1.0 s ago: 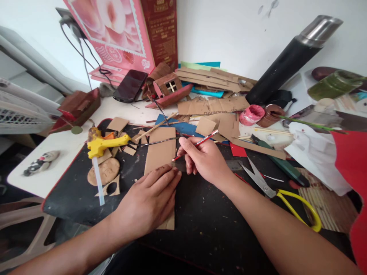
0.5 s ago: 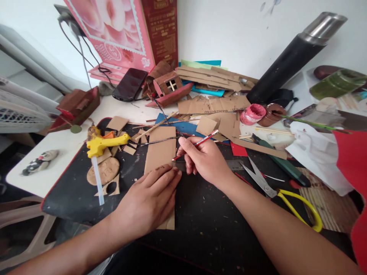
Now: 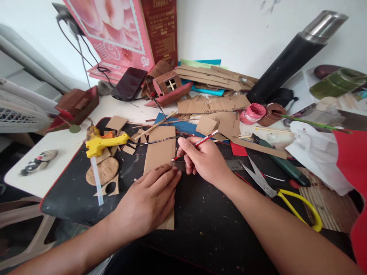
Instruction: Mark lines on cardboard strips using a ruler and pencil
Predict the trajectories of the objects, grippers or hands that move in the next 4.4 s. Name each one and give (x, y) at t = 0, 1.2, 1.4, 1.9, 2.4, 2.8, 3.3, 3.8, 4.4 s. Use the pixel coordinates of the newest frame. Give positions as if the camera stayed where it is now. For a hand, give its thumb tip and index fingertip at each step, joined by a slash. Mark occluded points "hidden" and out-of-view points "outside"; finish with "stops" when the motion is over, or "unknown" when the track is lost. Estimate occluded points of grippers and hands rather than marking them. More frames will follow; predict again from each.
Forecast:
red pencil: (196, 145) (196, 145) (196, 145) (197, 144) (196, 145) (196, 143) (194, 147) (198, 144) (205, 142)
left hand: (174, 188)/(182, 174) (173, 189)/(182, 174) (172, 189)/(183, 174) (172, 189)/(182, 174) (172, 189)/(182, 174) (173, 189)/(182, 175) (173, 190)/(183, 176) (173, 190)/(182, 178) (181, 201)/(183, 182)
right hand: (177, 137)/(179, 156) (176, 135)/(178, 155) (177, 136)/(178, 156) (178, 134)/(179, 154) (177, 136)/(179, 155) (179, 134)/(179, 152) (174, 138)/(177, 158) (180, 133)/(181, 152) (193, 127)/(190, 147)

